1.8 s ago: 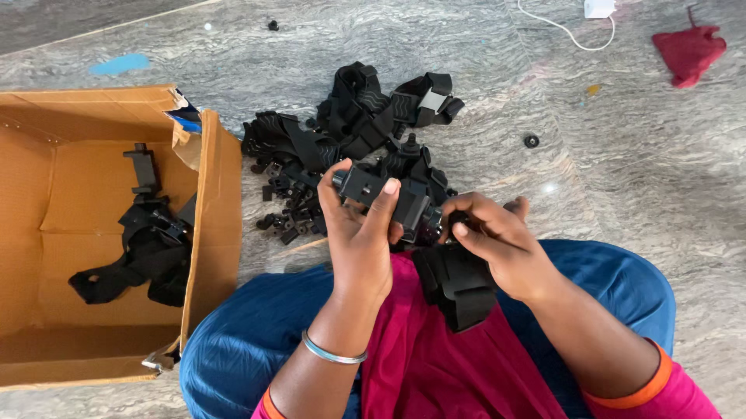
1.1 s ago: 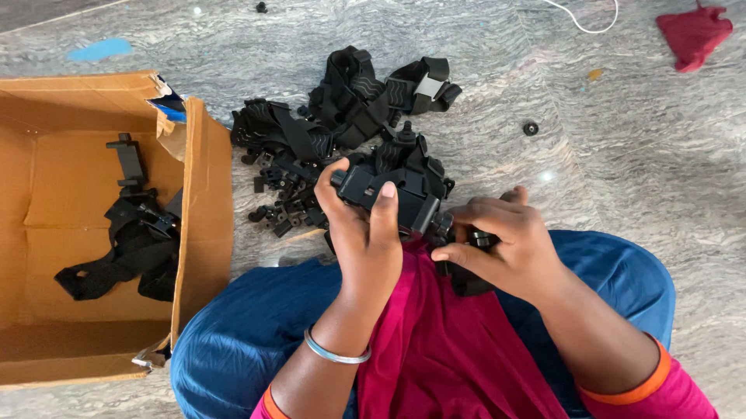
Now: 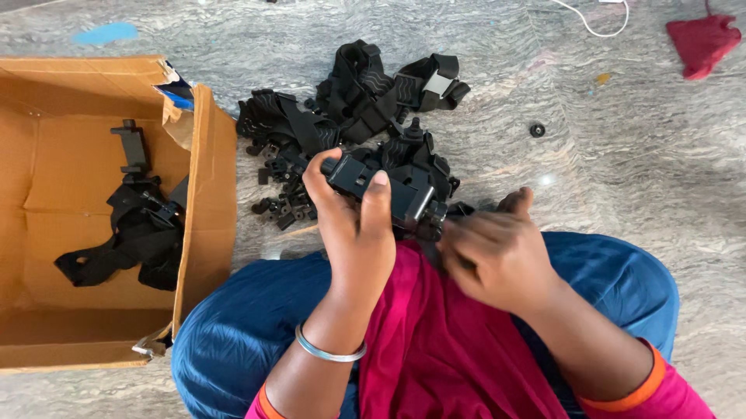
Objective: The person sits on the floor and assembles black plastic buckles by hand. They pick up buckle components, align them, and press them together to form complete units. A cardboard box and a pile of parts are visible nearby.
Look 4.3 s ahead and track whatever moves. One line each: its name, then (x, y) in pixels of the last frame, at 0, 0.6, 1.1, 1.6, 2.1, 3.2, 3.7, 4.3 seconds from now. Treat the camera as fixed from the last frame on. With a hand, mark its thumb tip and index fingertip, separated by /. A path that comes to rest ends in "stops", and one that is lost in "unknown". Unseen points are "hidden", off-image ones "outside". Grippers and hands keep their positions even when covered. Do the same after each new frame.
black plastic phone clamp: (380, 190) (382, 189) (395, 202) (397, 208) (384, 198) (384, 201) stops
black strap with mount plate: (457, 233) (463, 266) (457, 289) (458, 269) (466, 221) (485, 267) (443, 275) (489, 271)
black thumb screw: (508, 248) (504, 255) (471, 257) (470, 251) hidden (536, 281) (528, 260) (520, 239)
left hand: (380, 176)/(338, 150) (384, 178)/(340, 147) (402, 191)/(341, 159) (406, 195)/(349, 168) (386, 182)/(335, 158) (384, 185)/(334, 161) (384, 187)/(336, 163) (389, 193)/(336, 164)
right hand: (449, 244)/(445, 230) (462, 250)/(449, 204) (470, 213)/(451, 243) (461, 223)/(459, 239) (442, 267)/(443, 249) (473, 266)/(454, 240) (461, 258)/(451, 248) (478, 232)/(472, 237)

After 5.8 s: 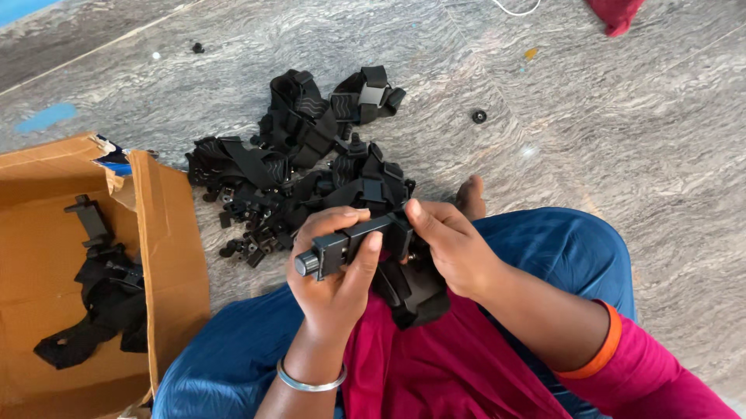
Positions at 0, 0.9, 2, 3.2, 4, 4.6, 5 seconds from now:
black plastic phone clamp: (353, 243) (319, 226) (307, 220) (326, 233) (312, 220) (303, 222) (307, 224)
black strap with mount plate: (414, 291) (411, 265) (369, 257) (367, 286) (372, 260) (371, 255) (368, 256)
black thumb screw: hidden (437, 229) (373, 258) (375, 281) (363, 232) (354, 239) (361, 232)
left hand: (375, 234)/(351, 218) (312, 214)/(320, 223) (291, 211)/(314, 209) (331, 227)/(339, 216) (339, 213)/(317, 210) (330, 213)/(306, 211) (336, 216)/(308, 213)
right hand: (416, 205)/(401, 243) (404, 248)/(386, 198) (388, 258)/(382, 253) (376, 285)/(377, 265) (367, 248)/(369, 227) (365, 251)/(362, 228) (361, 247)/(367, 229)

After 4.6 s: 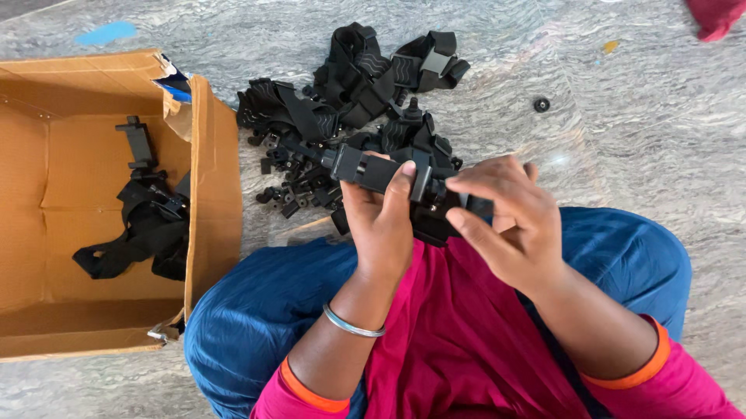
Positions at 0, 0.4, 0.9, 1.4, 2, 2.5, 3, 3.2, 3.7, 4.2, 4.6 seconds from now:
black plastic phone clamp: (379, 173) (383, 176) (383, 176) (379, 175) (392, 179) (384, 179) (388, 182) (389, 186) (396, 182) (380, 297) (377, 344)
black strap with mount plate: (441, 221) (438, 221) (438, 221) (436, 222) (445, 225) (438, 226) (441, 228) (441, 230) (456, 242) (437, 368) (453, 388)
black thumb screw: (439, 198) (446, 193) (446, 189) (435, 189) (451, 196) (443, 198) (446, 201) (448, 203) (455, 194) (430, 280) (409, 353)
left hand: (407, 170)/(384, 163) (414, 174)/(386, 165) (415, 174)/(385, 165) (406, 170)/(385, 165) (408, 172)/(396, 167) (400, 171)/(389, 168) (406, 177)/(397, 175) (410, 179)/(401, 177) (415, 181)/(404, 177) (386, 291)/(416, 283) (376, 335)/(391, 339)
right hand: (448, 213)/(453, 188) (442, 208)/(454, 191) (448, 205)/(452, 193) (439, 211)/(444, 182) (449, 210)/(467, 194) (439, 217)/(458, 199) (449, 209)/(461, 204) (452, 205)/(461, 205) (452, 213)/(465, 200) (420, 368)/(431, 338) outside/(672, 403)

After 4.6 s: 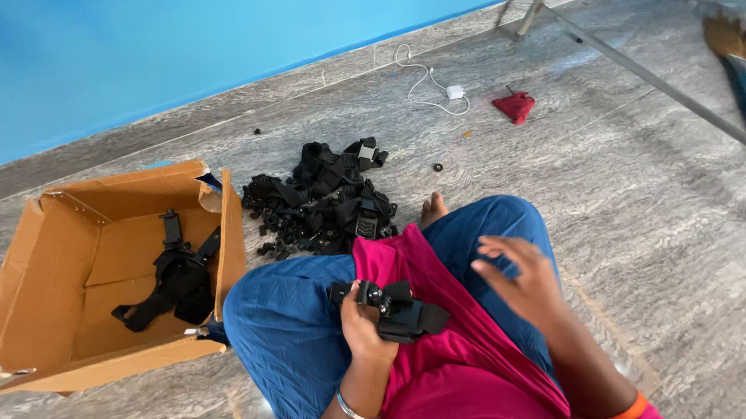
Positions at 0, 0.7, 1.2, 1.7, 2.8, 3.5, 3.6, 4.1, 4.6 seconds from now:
black plastic phone clamp: (356, 293) (392, 351) (304, 327) (274, 227) (324, 200) (324, 207) stops
black strap with mount plate: (410, 317) outside (381, 383) (355, 254) (360, 202) (366, 211) stops
black thumb screw: (377, 297) (423, 376) (334, 337) (312, 215) (350, 186) (352, 196) (351, 194) (352, 198) (355, 201)
left hand: (354, 287)/(363, 287) (393, 348)/(399, 341) (302, 316)/(313, 312) (278, 218)/(275, 214) (329, 193)/(324, 196) (329, 200)/(323, 203) stops
right hand: (476, 266)/(482, 239) (615, 226)/(587, 223) (368, 198)/(376, 172) (317, 236)/(319, 204) (354, 193)/(357, 188) (359, 203)/(352, 190) (357, 202)/(351, 188) (360, 203)/(358, 196) (361, 200)/(357, 198)

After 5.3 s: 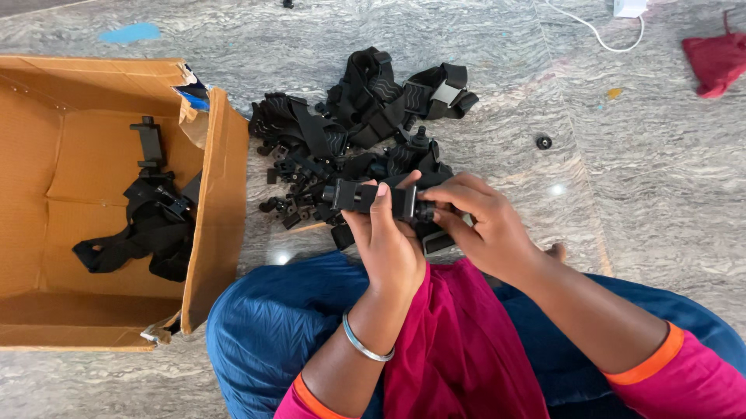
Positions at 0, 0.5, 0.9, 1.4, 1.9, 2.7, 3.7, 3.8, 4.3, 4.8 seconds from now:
black plastic phone clamp: (372, 199) (381, 205) (385, 213) (389, 214) (413, 227) (399, 222) (406, 231) (406, 231) (404, 230) (403, 216)
black strap with mount plate: (437, 236) (445, 252) (445, 242) (436, 264) (474, 268) (446, 274) (444, 259) (444, 260) (448, 259) (461, 261)
black thumb screw: (425, 212) (433, 229) (437, 254) (444, 262) (445, 263) (446, 264) (454, 268) (455, 269) (457, 257) (462, 230)
left hand: (381, 188)/(371, 184) (367, 195)/(387, 190) (374, 201)/(390, 195) (373, 200)/(396, 199) (391, 213)/(419, 215) (369, 214)/(406, 212) (391, 219)/(410, 217) (390, 219)/(410, 217) (394, 219)/(406, 211) (434, 220)/(410, 194)
right hand: (436, 217)/(427, 196) (432, 242)/(441, 214) (438, 264)/(436, 234) (443, 292)/(439, 248) (459, 234)/(454, 205) (452, 265)/(451, 249) (461, 278)/(458, 257) (462, 274)/(459, 255) (461, 260)/(461, 241) (467, 236)/(473, 221)

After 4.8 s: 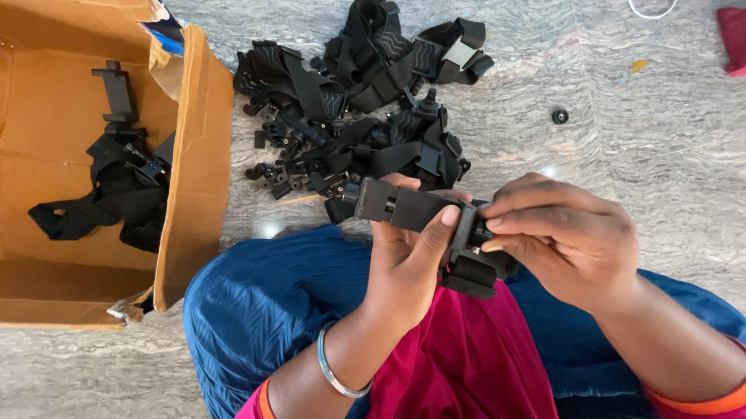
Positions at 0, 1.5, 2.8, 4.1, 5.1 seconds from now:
black plastic phone clamp: (410, 211) (412, 236) (405, 204) (402, 209) (418, 205)
black strap with mount plate: (478, 269) (475, 224) (481, 221) (481, 205) (477, 284)
black thumb screw: (481, 234) (482, 224) (466, 228) (466, 222) (492, 269)
left hand: (447, 218)/(420, 186) (446, 232)/(417, 208) (403, 204)/(427, 186) (421, 215)/(418, 191) (396, 200)/(425, 204)
right hand: (487, 241)/(498, 225) (485, 226)/(484, 205) (462, 244)/(470, 213) (466, 239)/(479, 210) (475, 289)/(522, 271)

